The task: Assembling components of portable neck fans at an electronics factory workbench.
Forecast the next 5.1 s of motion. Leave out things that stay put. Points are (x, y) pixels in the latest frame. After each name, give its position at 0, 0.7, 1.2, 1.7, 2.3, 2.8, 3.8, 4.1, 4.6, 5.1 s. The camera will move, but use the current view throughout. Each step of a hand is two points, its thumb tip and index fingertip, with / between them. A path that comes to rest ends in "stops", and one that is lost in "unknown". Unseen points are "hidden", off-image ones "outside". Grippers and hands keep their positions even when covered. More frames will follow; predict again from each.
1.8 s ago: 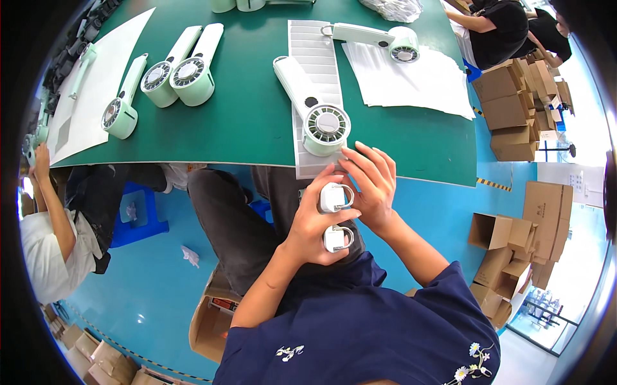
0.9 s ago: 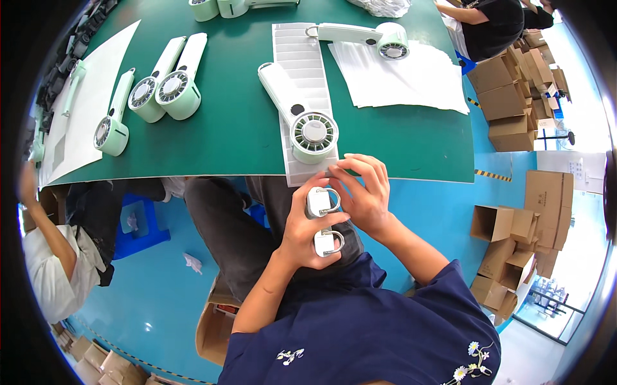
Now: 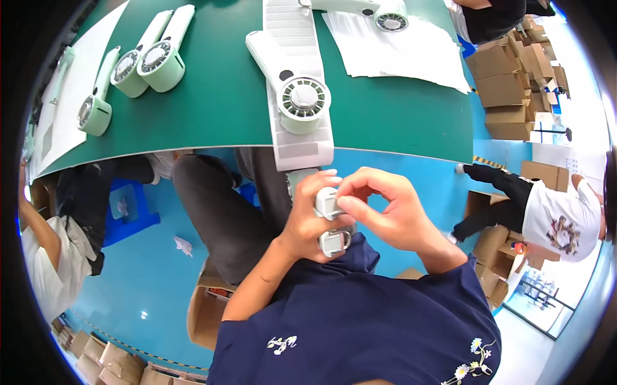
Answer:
left hand: (342, 239)/(347, 221) (345, 232)/(347, 208) (350, 232)/(350, 206) (353, 230)/(351, 205) (343, 227)/(344, 207) (331, 225)/(338, 199) (345, 235)/(345, 215) (352, 236)/(348, 215) stops
right hand: (343, 204)/(341, 198) (335, 201)/(336, 193) (337, 198)/(339, 190) (342, 198)/(342, 190) (331, 195)/(337, 195) (312, 195)/(331, 147) (354, 229)/(358, 221) (339, 245)/(339, 238) (335, 246)/(334, 238) (336, 243)/(332, 234)

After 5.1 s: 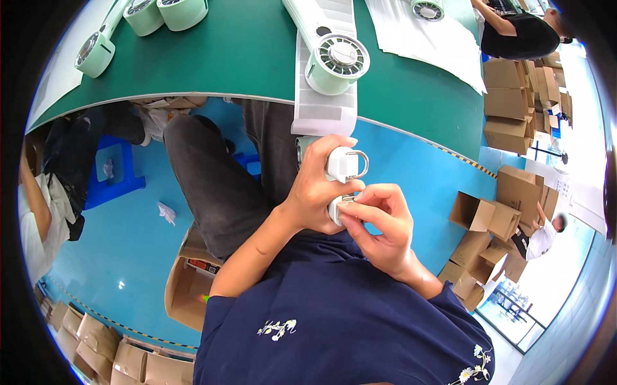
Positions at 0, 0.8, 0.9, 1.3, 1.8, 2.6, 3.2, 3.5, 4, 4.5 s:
pair of mint handheld fans: (341, 185) (306, 213) (387, 81) hidden outside hidden hidden hidden hidden hidden
pair of mint handheld fans: (167, 12) (167, 12) (167, 12) (167, 12) (167, 12) (167, 12) outside outside (305, 252) (309, 191)
left hand: (357, 209)/(356, 188) (324, 248)/(340, 238) (339, 193)/(375, 152) outside unknown
right hand: (343, 218)/(342, 206) (422, 125)/(433, 109) (423, 111)/(429, 100) (419, 117)/(422, 105) (430, 141)/(430, 129) (428, 120)/(425, 108) (426, 112)/(425, 101) (451, 149)/(455, 125) (294, 273)/(277, 216) (303, 245)/(301, 188)

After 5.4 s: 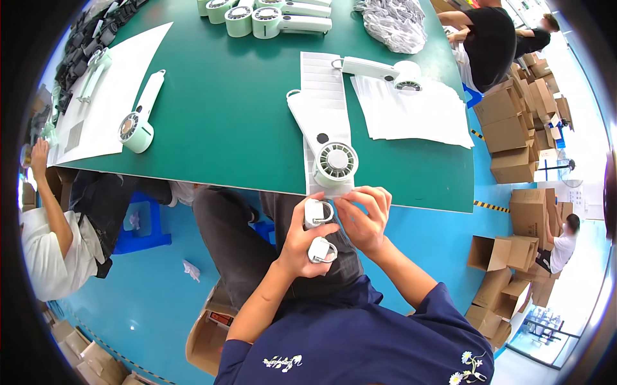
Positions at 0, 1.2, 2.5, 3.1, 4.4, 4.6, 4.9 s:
pair of mint handheld fans: (319, 231) (337, 252) (339, 248) (340, 248) (338, 250) stops
left hand: (330, 260)/(337, 229) (346, 274)/(351, 247) stops
right hand: (340, 205)/(339, 199) (345, 243)/(343, 236) (344, 236)/(343, 228) (342, 237)/(342, 229) (366, 232)/(367, 228) (338, 250)/(336, 248) (364, 251)/(365, 247)

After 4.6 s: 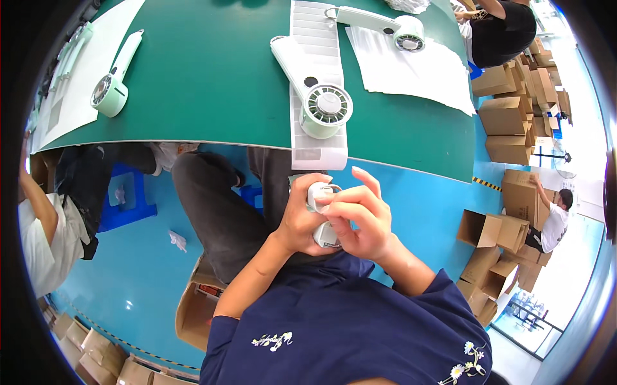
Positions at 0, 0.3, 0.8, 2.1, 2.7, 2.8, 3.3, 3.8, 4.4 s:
pair of mint handheld fans: (325, 215) (326, 214) (329, 211) (329, 212) (327, 211) (323, 215) (213, 18) outside outside
left hand: (338, 241)/(342, 209) (339, 237)/(340, 209) (345, 233)/(344, 205) (345, 230)/(344, 206) (346, 233)/(340, 206) (341, 240)/(336, 212) (242, 34)/(246, 14) (242, 8)/outside outside
right hand: (329, 213)/(327, 210) (358, 215)/(360, 211) (337, 236)/(340, 229) (335, 236)/(337, 227) (326, 249)/(330, 219) (326, 251)/(328, 224) (388, 138)/(388, 130) (389, 146)/(386, 139) (386, 151)/(384, 144)

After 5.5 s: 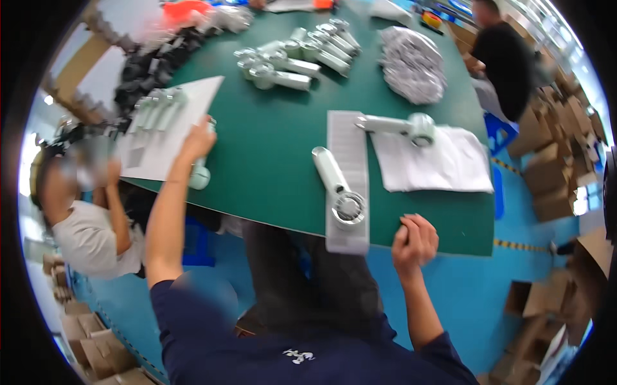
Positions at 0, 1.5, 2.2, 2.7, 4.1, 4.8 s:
single mint handheld fan: (202, 159) (339, 267) (348, 292) (350, 291) (349, 290) (344, 290)
left hand: (219, 132)/(214, 113) (355, 266)/(351, 236) (364, 297)/(360, 277) (367, 293)/(359, 280) (367, 295)/(361, 280) (345, 303)/(354, 285)
right hand: (412, 227)/(410, 221) (361, 244)/(362, 237) (355, 294)/(355, 287) (351, 292)/(350, 287) (351, 292)/(351, 286) (348, 294)/(346, 288)

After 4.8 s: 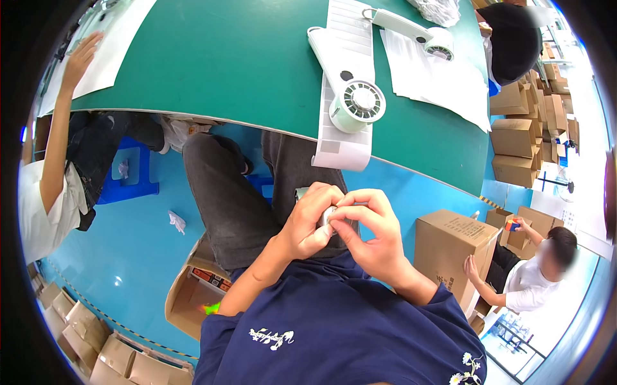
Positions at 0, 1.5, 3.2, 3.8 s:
single mint handheld fan: (329, 218) outside outside outside
black smartphone: hidden hidden (328, 180) (398, 290)
blue plastic stool: (260, 183) hidden (295, 187) (292, 201)
left hand: (332, 236)/(340, 210) outside (298, 204)/(294, 187) (283, 191)/(284, 190)
right hand: (336, 224)/(335, 216) (314, 188)/(314, 186) (337, 162)/(335, 159) (423, 272)/(387, 263)

